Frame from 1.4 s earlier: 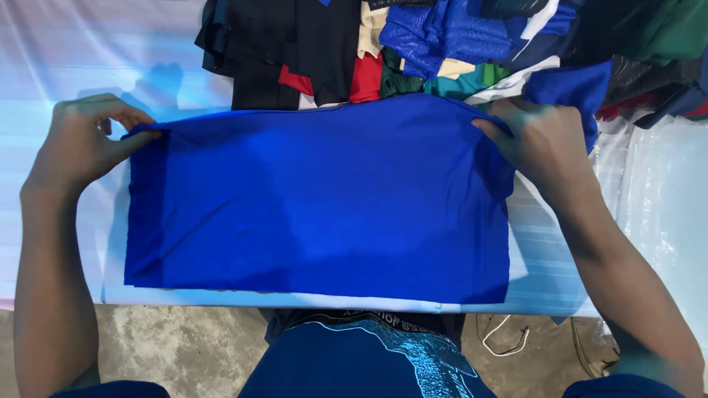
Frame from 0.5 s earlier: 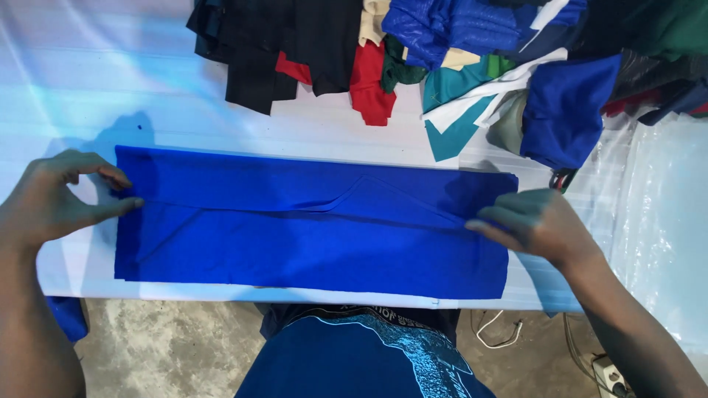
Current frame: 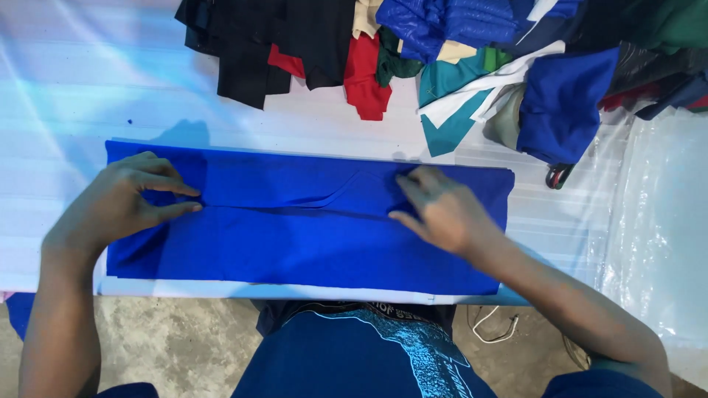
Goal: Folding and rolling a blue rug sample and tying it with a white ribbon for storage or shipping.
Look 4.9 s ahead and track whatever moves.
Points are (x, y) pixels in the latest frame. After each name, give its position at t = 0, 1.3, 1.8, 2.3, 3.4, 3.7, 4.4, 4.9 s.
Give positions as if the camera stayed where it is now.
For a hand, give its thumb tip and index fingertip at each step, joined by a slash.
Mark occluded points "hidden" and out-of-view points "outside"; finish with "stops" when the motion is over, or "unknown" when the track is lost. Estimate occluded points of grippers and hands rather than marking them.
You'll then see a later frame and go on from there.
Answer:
long blue fabric sample: (308, 220) (309, 222) (307, 222) (308, 221) (301, 192) stops
left hand: (192, 215)/(194, 199) (172, 176)/(169, 150) (172, 175)/(170, 150) (172, 175)/(170, 151) (134, 104)/(125, 95) (175, 174)/(167, 150) (316, 216)/(318, 198) (341, 233)/(337, 220)
right hand: (395, 216)/(396, 185) (373, 225)/(374, 194) (370, 220)/(367, 193) (367, 240)/(367, 235) (475, 160)/(482, 137) (468, 213)/(468, 195) (491, 225)/(496, 199) (481, 264)/(481, 255)

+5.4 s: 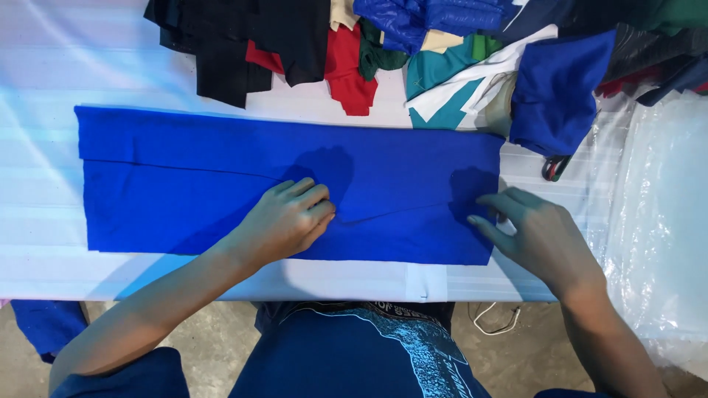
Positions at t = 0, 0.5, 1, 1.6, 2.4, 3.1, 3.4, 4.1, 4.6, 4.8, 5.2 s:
long blue fabric sample: (291, 189) (290, 190) (288, 189) (287, 189) (290, 190) (291, 195) (290, 194) (290, 175) stops
left hand: (332, 215)/(334, 210) (330, 210)/(330, 203) (328, 193)/(329, 193) (323, 201)/(322, 201) (276, 262)/(278, 249) (157, 274)/(148, 247) (138, 249)/(131, 237) (110, 193)/(97, 172) (152, 201)/(132, 154) (125, 191)/(99, 145) (116, 156)/(94, 139)
right hand: (472, 226)/(477, 203) (464, 204)/(464, 193) (424, 205)/(431, 181) (463, 202)/(457, 197) (472, 268)/(470, 260) (462, 271)/(464, 257) (472, 254)/(472, 243) (495, 214)/(494, 191) (443, 237)/(441, 207) (431, 245)/(421, 205) (443, 227)/(442, 201)

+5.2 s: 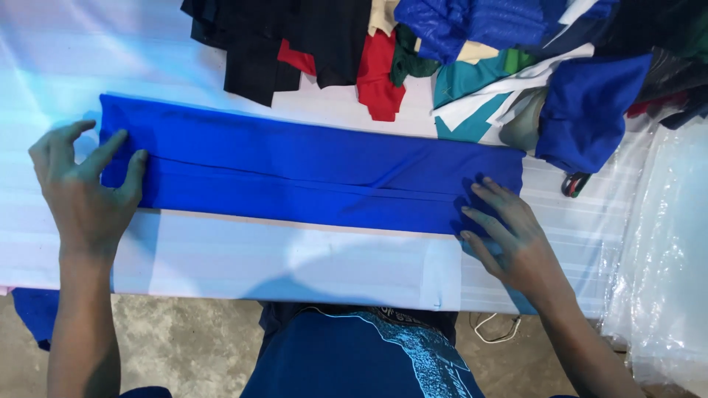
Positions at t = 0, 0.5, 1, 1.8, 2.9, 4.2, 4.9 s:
long blue fabric sample: (311, 174) (314, 175) (312, 174) (314, 175) (294, 171) (299, 171) (291, 171)
left hand: (137, 145)/(116, 127) (113, 147)/(79, 147) (96, 154)/(87, 152) (108, 138)/(93, 112) (298, 152)/(307, 113) (439, 163)/(485, 166) (457, 131)/(454, 147)
right hand: (463, 235)/(464, 210) (469, 228)/(471, 207) (468, 226)/(471, 206) (469, 224)/(472, 205) (448, 180)/(460, 169) (452, 194)/(497, 160) (441, 222)/(456, 210)

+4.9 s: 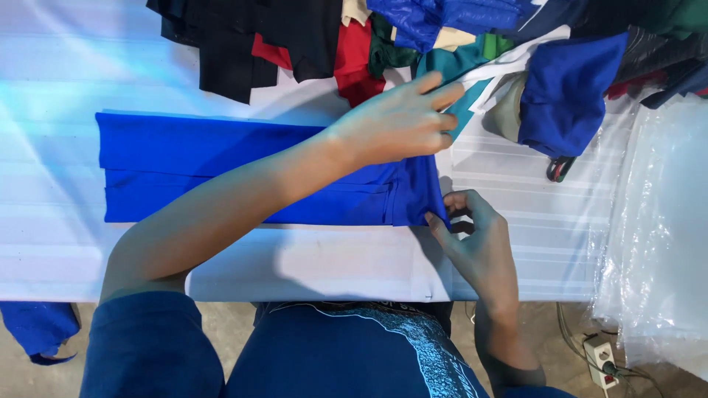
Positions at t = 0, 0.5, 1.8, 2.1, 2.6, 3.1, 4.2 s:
long blue fabric sample: (273, 171) (257, 171) (254, 174) (268, 177) (306, 183) (271, 187) (275, 186)
left hand: (437, 124)/(435, 139) (386, 116)/(390, 122) (402, 229)/(432, 169) (402, 220)/(426, 166) (285, 184)/(286, 140) (138, 86)/(132, 46) (363, 255)/(371, 226)
right hand: (427, 215)/(441, 202) (366, 230)/(378, 214) (394, 198)/(410, 195) (412, 200)/(424, 199) (429, 195)/(451, 183) (348, 229)/(363, 202) (357, 174)/(338, 135)

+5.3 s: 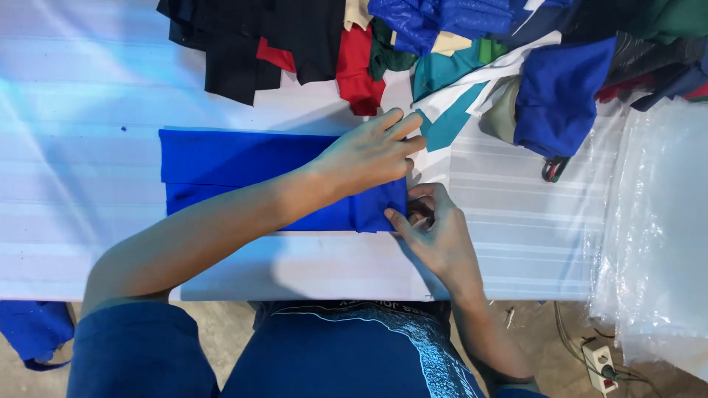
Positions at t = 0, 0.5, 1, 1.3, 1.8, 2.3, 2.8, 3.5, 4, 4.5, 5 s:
long blue fabric sample: (285, 181) (262, 180) (241, 181) (247, 181) (246, 182) (244, 183) (282, 192) (356, 204) (371, 202) (348, 203) (348, 204)
left hand: (395, 153)/(401, 162) (358, 135)/(351, 147) (280, 171)/(289, 166) (284, 202)/(297, 195) (272, 198)/(271, 191) (268, 212)/(269, 201) (300, 223)/(304, 208) (328, 225)/(339, 207) (327, 206)/(329, 191) (318, 188)/(318, 180) (335, 197)/(339, 169)
right hand: (387, 211)/(407, 199) (348, 216)/(371, 192) (328, 200)/(340, 185) (302, 198)/(332, 201) (288, 198)/(325, 186) (285, 200)/(309, 203) (325, 209)/(364, 179) (396, 192)/(423, 181) (416, 189)/(429, 189) (362, 217)/(380, 194) (359, 221)/(359, 175)

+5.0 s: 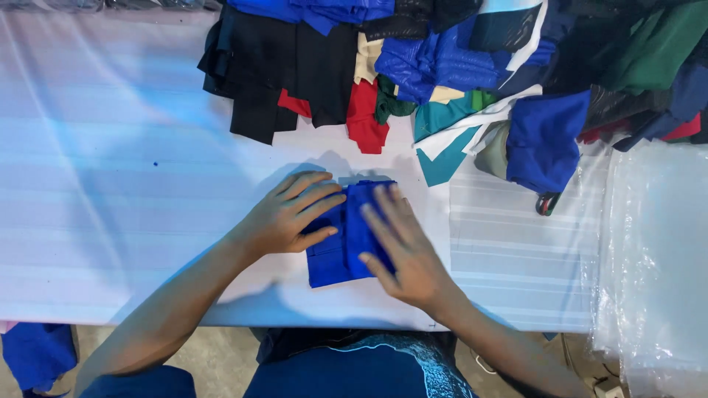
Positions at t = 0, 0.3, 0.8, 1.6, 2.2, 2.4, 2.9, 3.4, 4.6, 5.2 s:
long blue fabric sample: (354, 232) (354, 233) (354, 233) (372, 225) (380, 216) (379, 222) (374, 226) (380, 238) (370, 197) (357, 205)
left hand: (341, 226)/(346, 200) (330, 214)/(328, 195) (314, 212)/(314, 198) (365, 203)/(369, 181) (344, 229)/(362, 205) (361, 258)/(362, 219) (375, 254)/(381, 182) (358, 255)/(360, 213) (377, 182)/(380, 180) (357, 193)/(357, 170)
right hand: (364, 248)/(364, 206) (372, 237)/(363, 204) (372, 213)/(405, 217) (405, 232)/(408, 203) (404, 227)/(404, 199) (401, 267)/(402, 224) (370, 254)/(388, 197) (392, 250)/(396, 220) (391, 240)/(391, 214) (546, 133)/(575, 135)

